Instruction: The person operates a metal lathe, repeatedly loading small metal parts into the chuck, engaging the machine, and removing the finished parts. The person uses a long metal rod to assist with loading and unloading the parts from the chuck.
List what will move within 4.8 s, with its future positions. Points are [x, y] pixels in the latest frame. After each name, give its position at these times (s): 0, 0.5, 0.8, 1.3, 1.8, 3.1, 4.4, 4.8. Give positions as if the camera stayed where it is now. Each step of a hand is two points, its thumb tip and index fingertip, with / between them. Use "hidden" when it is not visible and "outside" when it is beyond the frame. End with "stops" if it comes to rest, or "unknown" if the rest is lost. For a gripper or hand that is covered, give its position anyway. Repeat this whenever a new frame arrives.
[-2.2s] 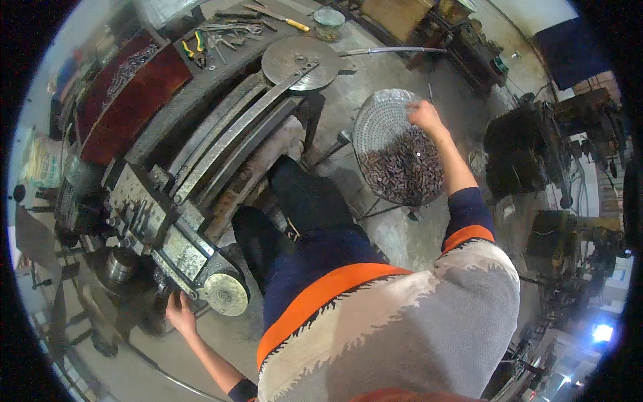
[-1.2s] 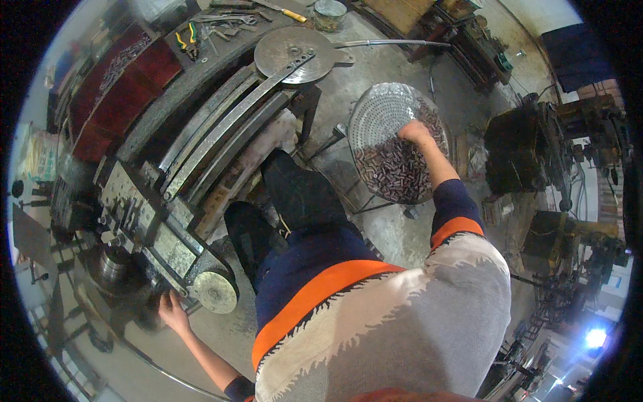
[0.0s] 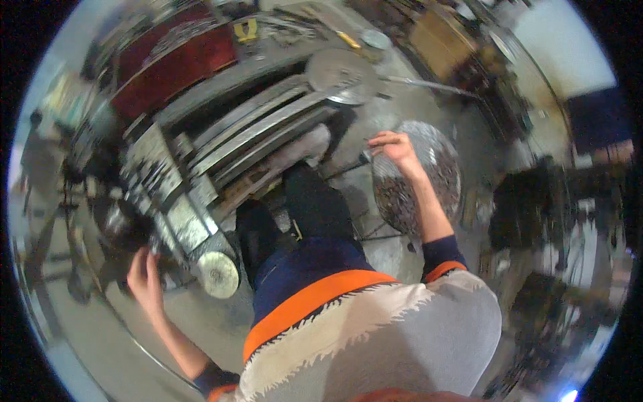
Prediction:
small cylindrical metal part: [373, 150] [215, 192] [205, 202] [156, 232] [139, 195] [137, 195] hidden hidden
long steel chuck lever rod: [126, 327] [126, 327] [126, 327] [126, 327] [126, 327] [142, 379] [139, 364] [139, 364]
steel lathe tool carriage: [156, 173] [156, 173] [156, 173] [156, 173] hidden hidden [195, 139] [175, 155]
left hand: [151, 257]/[147, 248] [214, 197]/[223, 208] [205, 209]/[208, 215] [157, 240]/[163, 237] [150, 368]/[141, 362] [160, 382]/[157, 381] [170, 305]/[160, 301] [141, 289]/[147, 292]
right hand: [381, 149]/[372, 144] [245, 215]/[227, 196] [239, 208]/[214, 208] [181, 227]/[163, 229] [148, 195]/[147, 191] [143, 198]/[143, 189] [398, 81]/[397, 72] [419, 90]/[422, 83]

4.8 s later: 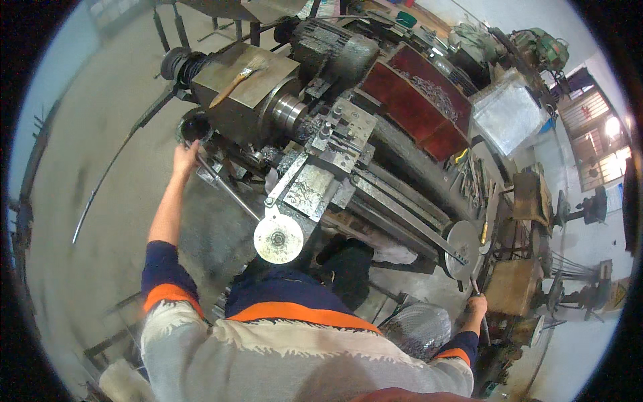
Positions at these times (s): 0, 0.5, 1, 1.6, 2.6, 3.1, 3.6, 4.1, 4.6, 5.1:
long steel chuck lever rod: [116, 159] [116, 159] [116, 159] [116, 159] [116, 159] [116, 159] [116, 159] [116, 159] [116, 159] [126, 139]
cross-slide lever with bright pivot disc: [227, 189] [228, 191] [231, 190] [225, 189] [203, 227] stops
carriage feed lever with large dark disc: [480, 309] [457, 318] [450, 328] [454, 326] [450, 327] [449, 327] [482, 309] stops
left hand: [198, 142]/[195, 148] [198, 142]/[194, 143] [199, 141]/[199, 140] [196, 141]/[197, 143] [155, 209]/[152, 209] [157, 205]/[155, 204] [158, 214]/[156, 218] [201, 171]/[196, 165] [206, 175]/[203, 170] [135, 128]/[131, 123]
right hand: [472, 298]/[477, 296] [451, 319]/[454, 320] [445, 328]/[447, 332] [450, 323]/[455, 327] [446, 329]/[447, 334] [447, 314]/[454, 314] [473, 295]/[479, 293] [445, 307]/[456, 303] [464, 290]/[470, 284] [350, 131]/[346, 113]

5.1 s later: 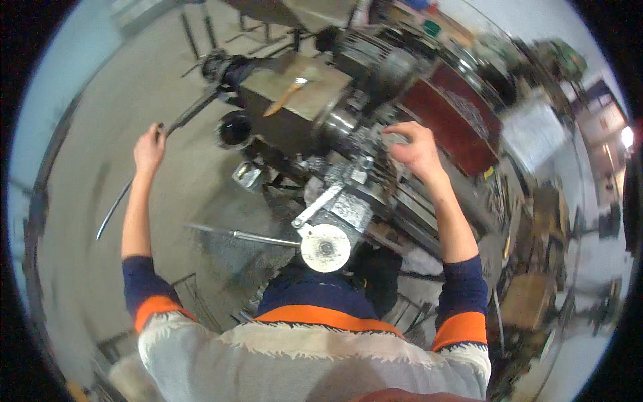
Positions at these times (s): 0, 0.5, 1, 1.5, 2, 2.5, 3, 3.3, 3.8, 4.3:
small cylindrical metal part: hidden [353, 133] [377, 131] [351, 148] [341, 162] [363, 140] [352, 134] [350, 135] [354, 134] hidden
long steel chuck lever rod: [156, 143] [157, 201] [169, 207] [169, 207] [169, 207] [169, 207] [177, 185] [173, 185] [146, 145] [151, 155]
left hand: [164, 132]/[159, 126] [176, 190]/[164, 198] [211, 174]/[198, 168] [342, 145]/[355, 161] [343, 160]/[339, 168] [182, 168]/[174, 149] [179, 215]/[167, 214] [170, 210]/[163, 207] [131, 159]/[132, 156] [234, 173]/[236, 166]
right hand: [394, 148]/[389, 129] [356, 134]/[358, 132] [388, 135]/[375, 125] [357, 177]/[348, 160] [354, 187]/[345, 171] [373, 148]/[365, 138] [359, 140]/[353, 134] [356, 138]/[355, 135] [359, 141]/[356, 133] [465, 215]/[464, 200]

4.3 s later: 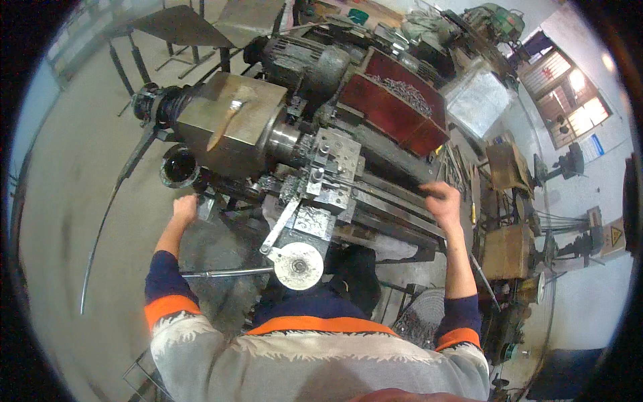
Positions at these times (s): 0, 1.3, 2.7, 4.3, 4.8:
cross-slide lever with bright pivot disc: [223, 273] [218, 269] [243, 227] [227, 222] [227, 222]
carriage feed lever with large dark disc: [486, 282] [459, 298] [465, 303] [487, 280] [487, 280]
steel lathe tool carriage: [333, 169] [342, 170] [344, 155] [335, 155] [335, 155]
left hand: [192, 207]/[192, 199] [154, 243]/[154, 240] [188, 183]/[189, 182] [202, 203]/[194, 205] [197, 211]/[192, 208]
right hand: [429, 199]/[425, 186] [454, 297]/[457, 296] [460, 294]/[462, 298] [452, 286]/[455, 283] [452, 219]/[452, 205]

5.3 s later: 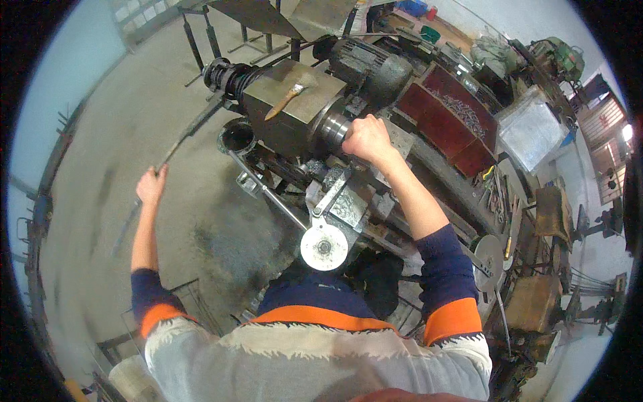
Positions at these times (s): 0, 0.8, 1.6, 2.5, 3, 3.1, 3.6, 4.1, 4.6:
small cylindrical metal part: hidden [375, 200] [392, 214] [453, 139] hidden hidden hidden hidden hidden
long steel chuck lever rod: [164, 163] [227, 149] stops
left hand: [162, 166]/[153, 170] [331, 197]/[339, 180] [386, 219]/[394, 211] [319, 191]/[324, 180] [282, 193]/[285, 184] [284, 191]/[290, 185] [277, 186]/[285, 180] [284, 186]/[288, 177] [277, 182]/[283, 174]
right hand: [350, 142]/[353, 137] [384, 234]/[374, 210] [400, 243]/[388, 223] [454, 159]/[450, 150] [407, 248]/[416, 234] [417, 280]/[423, 270] [433, 344]/[436, 341] [418, 336]/[420, 336] [424, 331]/[425, 332]

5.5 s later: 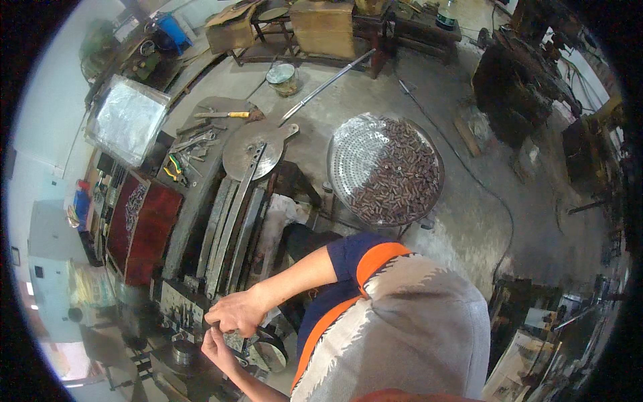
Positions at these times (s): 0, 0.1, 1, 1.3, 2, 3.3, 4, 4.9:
small cylindrical metal part: [214, 324] [214, 324] [216, 325] [216, 329] [194, 339] [185, 335] [185, 332] hidden
left hand: [212, 327]/[223, 330] [215, 327]/[224, 330] [220, 329]/[225, 331] [221, 331]/[224, 333] outside outside outside [268, 381]/[265, 382]
right hand: [245, 331]/[236, 325] [245, 331]/[239, 324] [239, 329]/[236, 327] [236, 331]/[237, 329] [215, 342]/[212, 339] [193, 330]/[192, 332] [187, 331]/[184, 325] [199, 246]/[188, 247]

